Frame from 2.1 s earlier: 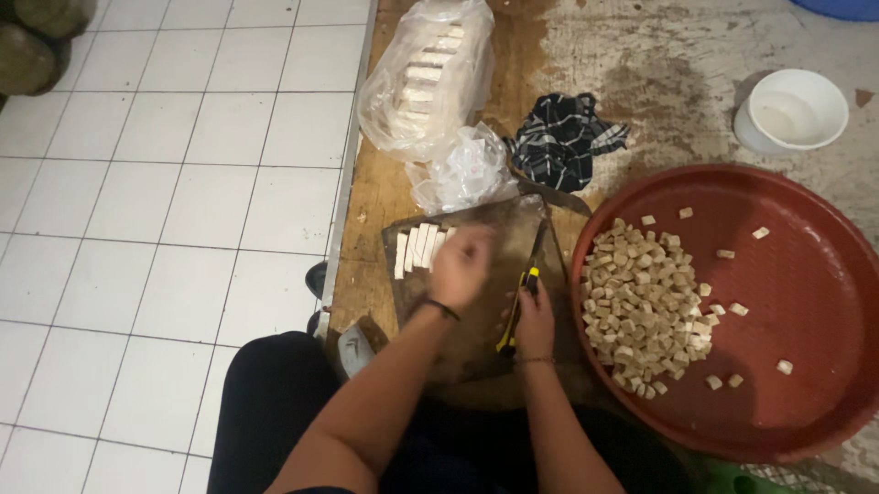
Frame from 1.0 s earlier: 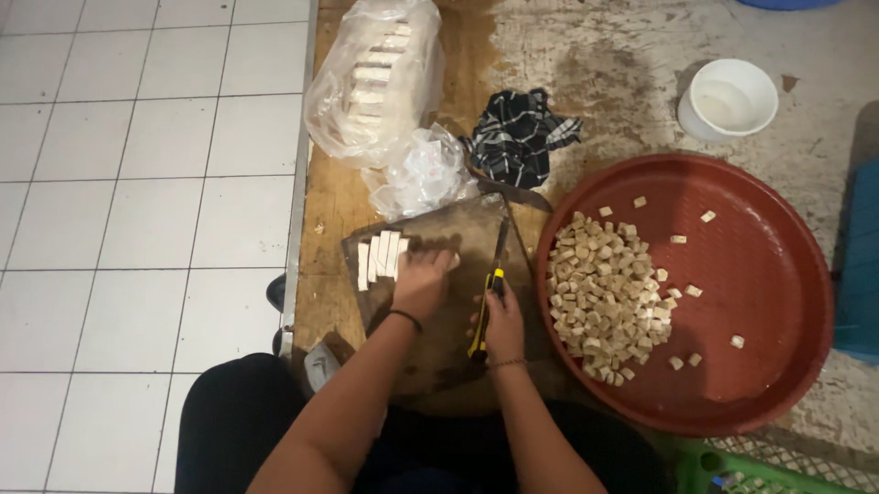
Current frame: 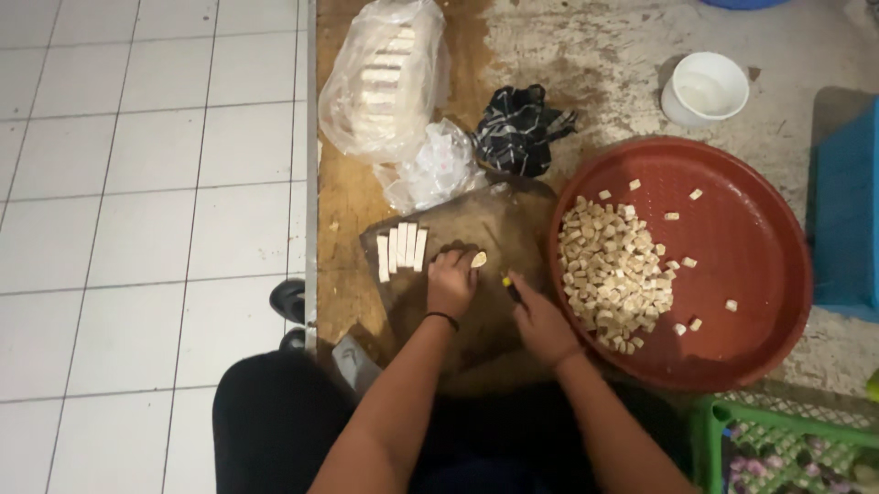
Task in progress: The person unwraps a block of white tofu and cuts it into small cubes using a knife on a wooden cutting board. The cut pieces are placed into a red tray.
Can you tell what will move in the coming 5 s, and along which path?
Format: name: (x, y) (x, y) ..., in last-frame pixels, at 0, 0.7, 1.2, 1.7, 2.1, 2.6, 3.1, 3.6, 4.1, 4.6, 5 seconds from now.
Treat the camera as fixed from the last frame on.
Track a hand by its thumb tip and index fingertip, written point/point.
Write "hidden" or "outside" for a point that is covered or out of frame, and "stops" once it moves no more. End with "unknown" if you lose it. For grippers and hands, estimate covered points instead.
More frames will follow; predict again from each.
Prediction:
yellow and black utility knife: (510, 285) (497, 286) (500, 286) (500, 286) (498, 284) (515, 302) (503, 293) (500, 291) (516, 305) (502, 297) (498, 295)
right hand: (516, 306)/(512, 270) (506, 307)/(500, 277) (508, 306)/(502, 275) (508, 306)/(502, 277) (506, 306)/(501, 277) (522, 322)/(516, 290) (513, 316)/(507, 286) (508, 312)/(502, 283) (530, 329)/(522, 300) (512, 317)/(505, 287) (506, 314)/(499, 284)

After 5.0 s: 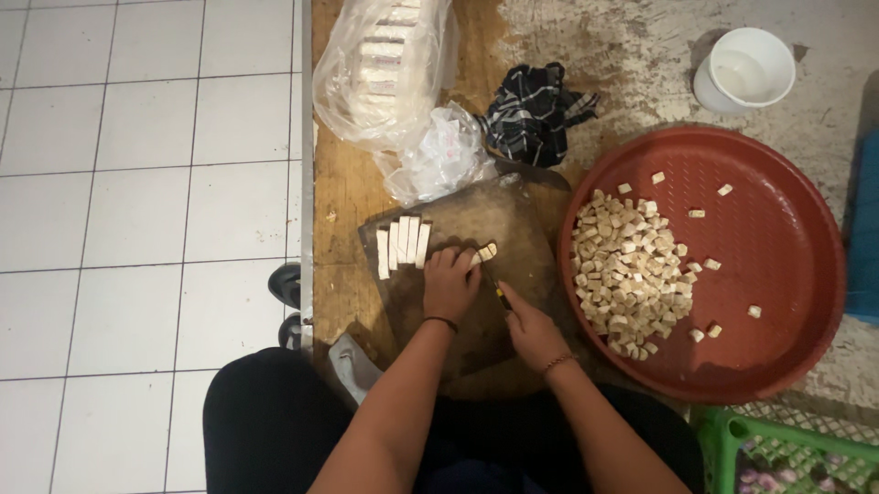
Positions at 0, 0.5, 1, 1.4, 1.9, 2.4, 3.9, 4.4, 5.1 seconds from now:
yellow and black utility knife: (501, 294) (510, 303) (512, 290) (503, 293) (497, 291) (512, 307) (503, 307) (491, 301) (523, 289)
left hand: (476, 265)/(473, 250) (475, 264)/(467, 247) (474, 267)/(466, 249) (473, 268)/(465, 253) (471, 268)/(467, 254) (472, 271)/(464, 251) (467, 272)/(455, 254) (463, 274)/(455, 262) (461, 275)/(453, 256)
right hand: (509, 314)/(502, 281) (521, 327)/(515, 294) (518, 313)/(515, 279) (513, 320)/(508, 287) (506, 312)/(500, 281) (524, 332)/(517, 298) (514, 330)/(506, 294) (502, 324)/(493, 289) (536, 317)/(528, 283)

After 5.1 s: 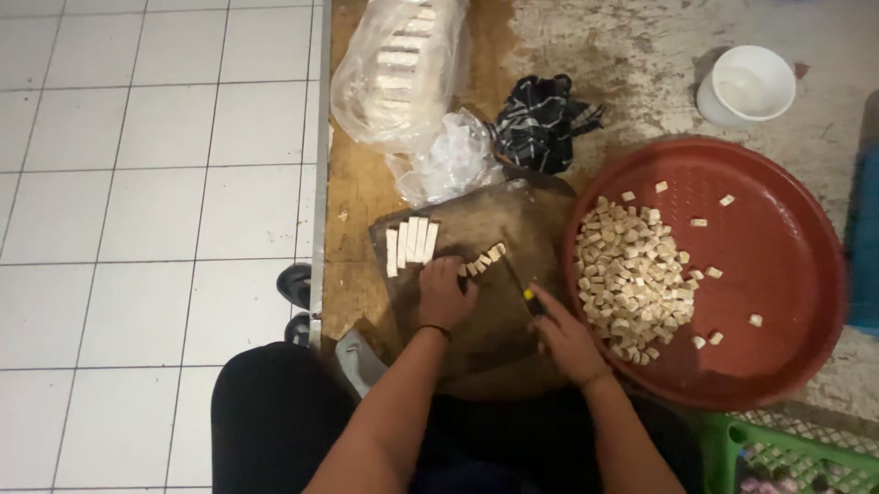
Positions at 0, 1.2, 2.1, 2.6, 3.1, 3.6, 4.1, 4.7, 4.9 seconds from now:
yellow and black utility knife: (529, 295) hidden (516, 251) (510, 254) (493, 259) (515, 250) (515, 253) (498, 253) (492, 253)
white tofu strip: (482, 261) (587, 244) (478, 257) (477, 257) (475, 257) (475, 257) (476, 256) (618, 233) hidden
left hand: (468, 280)/(460, 261) (594, 253)/(601, 237) (465, 267)/(454, 247) (480, 259)/(476, 248) (638, 260)/(649, 233) (472, 228)/(471, 216) (484, 257)/(477, 244) (612, 237)/(620, 222) (639, 247)/(643, 228)
right hand: (541, 323)/(534, 289) (500, 281)/(500, 253) (516, 272)/(518, 247) (511, 277)/(513, 252) (491, 284)/(499, 257) (514, 273)/(517, 248) (514, 274)/(514, 250) (500, 284)/(499, 264) (493, 283)/(495, 262)

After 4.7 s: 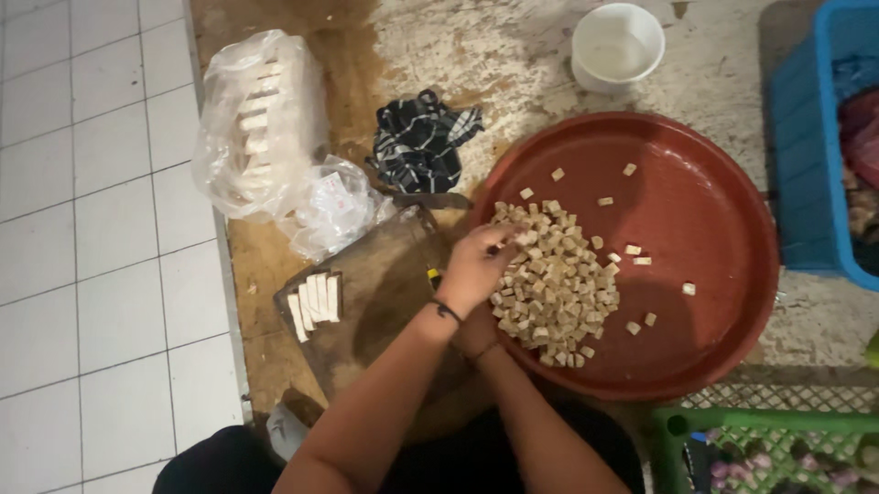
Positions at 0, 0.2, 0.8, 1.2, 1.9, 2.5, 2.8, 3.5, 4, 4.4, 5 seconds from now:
yellow and black utility knife: (434, 276) (431, 276) (441, 277) (440, 277) (445, 276) (463, 271) (479, 281) (442, 314) (440, 315) (440, 311) (449, 312)
white tofu strip: (332, 298) (332, 298) (332, 298) (332, 298) (332, 298) (357, 293) (366, 309) (399, 292) (407, 286) stops
left hand: (514, 246)/(520, 228) (546, 249)/(549, 226) (553, 258)/(552, 231) (366, 291)/(362, 278) (354, 301)/(331, 274) (359, 310)/(365, 287) (370, 325)/(357, 300) (417, 297)/(402, 275) (418, 289)/(410, 277) stops
right hand: (441, 307)/(439, 286) (437, 306)/(437, 283) (449, 293)/(458, 264) (443, 301)/(442, 275) (447, 298)/(445, 273) (466, 294)/(466, 268) (479, 303)/(480, 276) (451, 337)/(442, 300) (451, 338)/(440, 302) (452, 334)/(442, 301) (461, 338)/(454, 306)

